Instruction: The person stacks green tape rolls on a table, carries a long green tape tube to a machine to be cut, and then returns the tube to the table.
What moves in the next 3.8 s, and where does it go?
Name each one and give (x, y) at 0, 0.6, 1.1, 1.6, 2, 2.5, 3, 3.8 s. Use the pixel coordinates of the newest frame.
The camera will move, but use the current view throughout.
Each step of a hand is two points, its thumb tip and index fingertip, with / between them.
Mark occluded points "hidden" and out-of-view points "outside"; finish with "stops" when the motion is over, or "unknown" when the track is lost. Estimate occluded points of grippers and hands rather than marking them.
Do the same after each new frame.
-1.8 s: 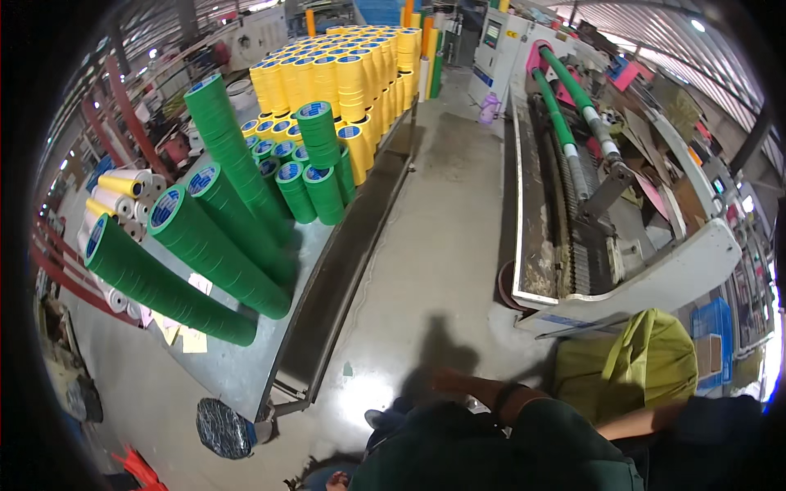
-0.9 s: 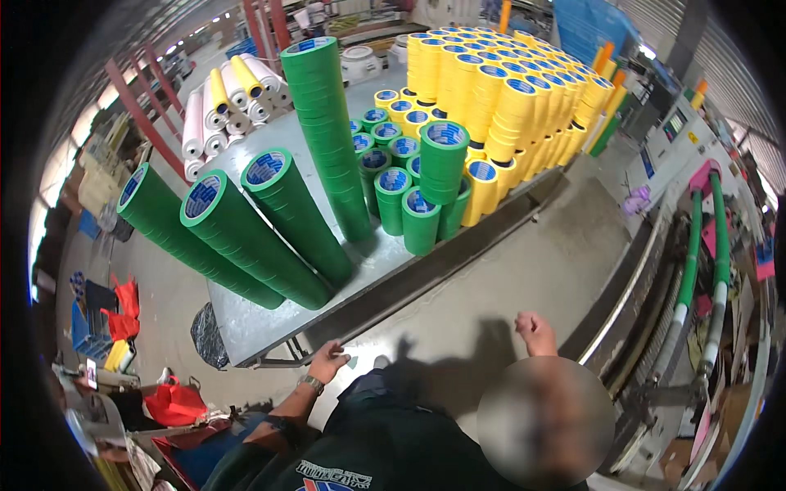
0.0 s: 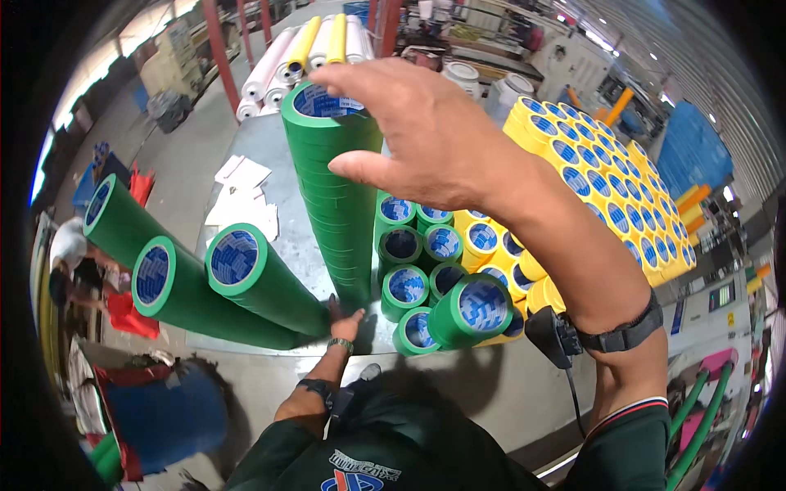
stack of green tape rolls: (336, 203) (323, 171) (327, 135) (379, 98) (423, 94) (435, 91) stops
left hand: (362, 311)/(331, 297) (372, 289)/(343, 282) (358, 252)/(332, 241) (376, 201)/(359, 185) (391, 187)/(390, 176) (417, 172)/(411, 137) (416, 170)/(411, 135) (410, 167)/(408, 132)
right hand: (347, 155)/(325, 75) (350, 125)/(348, 101) (352, 83)/(342, 73) (396, 48)/(394, 42) (438, 48)/(439, 43) (452, 54)/(454, 46) stops

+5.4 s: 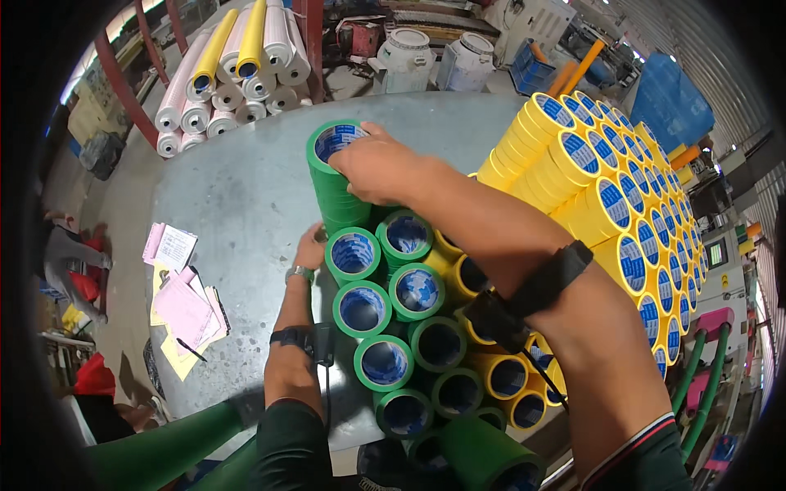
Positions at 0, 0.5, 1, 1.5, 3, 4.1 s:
stack of green tape rolls: (338, 182) (343, 173) (323, 180) (413, 393) (427, 402) (431, 378)
left hand: (337, 240)/(324, 213) (352, 221)/(324, 168) (354, 222)/(319, 188) (415, 395)/(354, 354) (444, 407)/(386, 370) (432, 403)/(389, 358)
right hand: (360, 186)/(350, 174) (361, 181)/(350, 169) (351, 219)/(345, 211) (479, 444)/(475, 443) (458, 422)/(456, 402) (530, 488)/(526, 489)

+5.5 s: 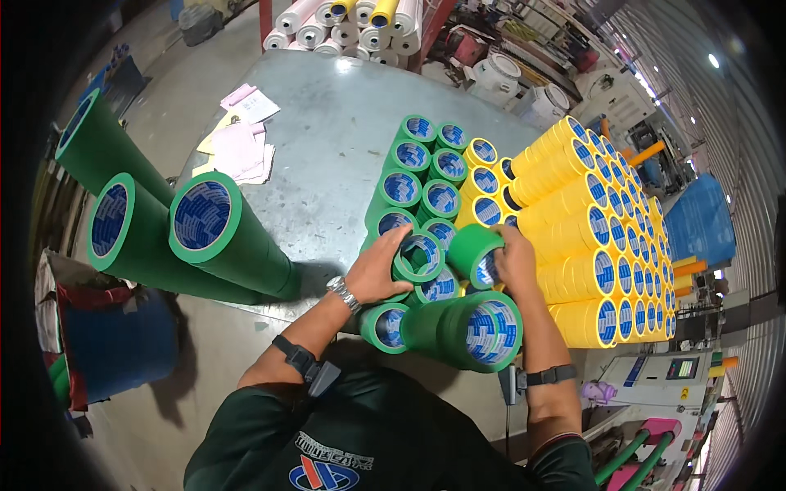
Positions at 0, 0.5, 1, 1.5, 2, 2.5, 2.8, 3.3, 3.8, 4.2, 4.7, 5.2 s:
stack of green tape rolls: (420, 258) (429, 259) (431, 253) (439, 271) stops
left hand: (410, 287)/(411, 225) (414, 294)/(408, 230) (418, 289)/(408, 230) (418, 301)/(422, 241) (379, 339)/(384, 313) (381, 360)/(396, 349) (386, 365)/(403, 348) (392, 363)/(409, 338) (397, 353)/(409, 339) (402, 350)/(421, 337) (413, 358)/(431, 345) (323, 327)/(317, 304)
right hand: (492, 249)/(489, 229) (449, 249)/(449, 236) (452, 249)/(443, 245) (473, 264)/(458, 258) (467, 374)/(480, 345) (473, 366)/(479, 348) (472, 364)/(480, 349) (473, 364)/(481, 347) (474, 364)/(481, 347) (474, 365)/(479, 349) (473, 365)/(480, 349) (472, 357)/(488, 301)

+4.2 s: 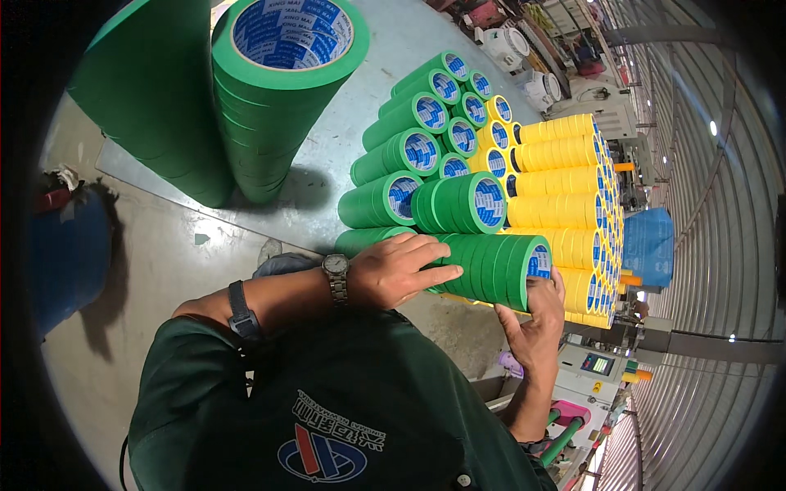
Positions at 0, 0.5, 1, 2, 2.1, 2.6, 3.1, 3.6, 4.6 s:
stack of green tape rolls: (276, 98) (276, 98) (276, 98) (339, 141) (371, 149) (414, 149) (443, 110) (595, 187) (608, 180)
left hand: (422, 281)/(454, 269) (443, 291)/(473, 279) (317, 243)/(316, 214) (293, 223)/(279, 190) (313, 230)/(304, 190) (338, 229)/(337, 179) (348, 189)/(348, 145) (471, 228)/(504, 159) (520, 205)/(559, 143)
right hand: (500, 306)/(514, 291) (498, 307)/(513, 291) (555, 293)/(589, 244) (418, 175)/(413, 166) (436, 199)/(438, 184) (445, 208)/(450, 191) (477, 194)/(485, 166) (616, 217)/(628, 203) (617, 210)/(620, 202)

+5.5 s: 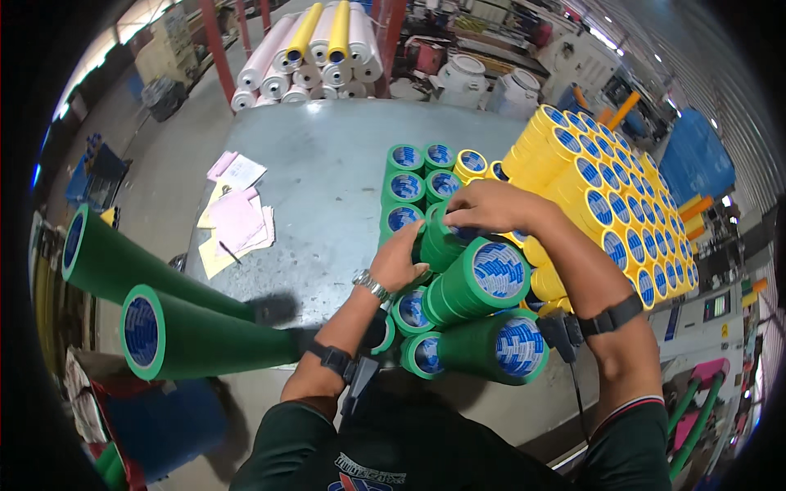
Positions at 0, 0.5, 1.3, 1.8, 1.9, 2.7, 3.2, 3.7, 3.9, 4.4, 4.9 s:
stack of green tape rolls: (203, 340) (203, 340) (305, 266) (351, 192) (376, 138) (501, 64) (513, 56) (453, 51) (445, 109) (449, 82) (461, 70)
left hand: (424, 267)/(417, 223) (301, 385)/(302, 380) (274, 341)/(283, 342) (300, 289)/(307, 291) (298, 264)/(305, 263) (452, 179)/(439, 132) (466, 162)/(464, 94) (426, 140)/(417, 89) (419, 181)/(418, 145) (449, 129)/(440, 76) (447, 137)/(439, 76)
right hand: (447, 226)/(465, 226) (245, 380)/(168, 344) (316, 260)/(301, 232) (393, 160)/(396, 118) (421, 89)/(430, 52) (528, 17)/(529, 5) (533, 12)/(535, 5) (468, 42)/(478, 28) (453, 111)/(460, 99) (453, 121)/(457, 110) (457, 130)/(463, 112)

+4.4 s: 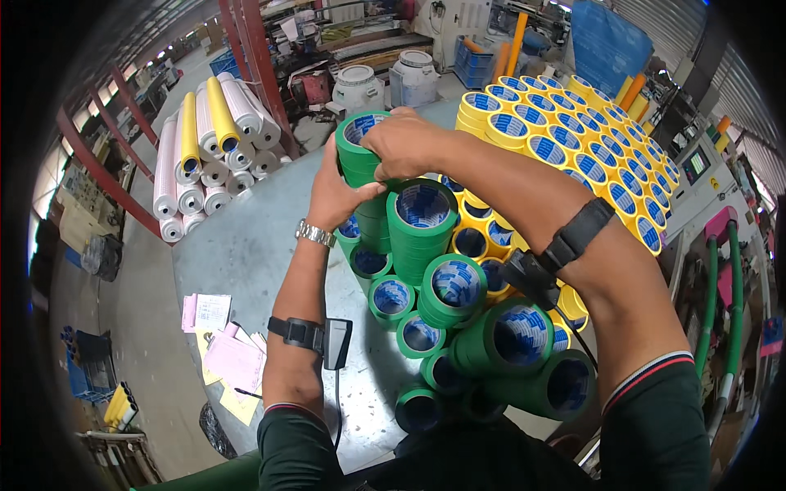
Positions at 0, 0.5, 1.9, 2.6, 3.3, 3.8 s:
stack of green tape rolls: (361, 153) (379, 165) (438, 384) (438, 384) (438, 384) hidden
stack of green tape rolls: (209, 479) (209, 479) (209, 479) (210, 477) (257, 382) (358, 317)
left hand: (384, 189)/(342, 130) (390, 209)/(344, 143) (348, 424)/(340, 416) (279, 449)/(284, 435) (282, 412)/(293, 403) (353, 366)/(363, 359)
right hand: (385, 179)/(381, 161) (400, 207)/(396, 181) (402, 329)/(354, 267) outside (281, 429)/(259, 409) (404, 390)/(408, 380)

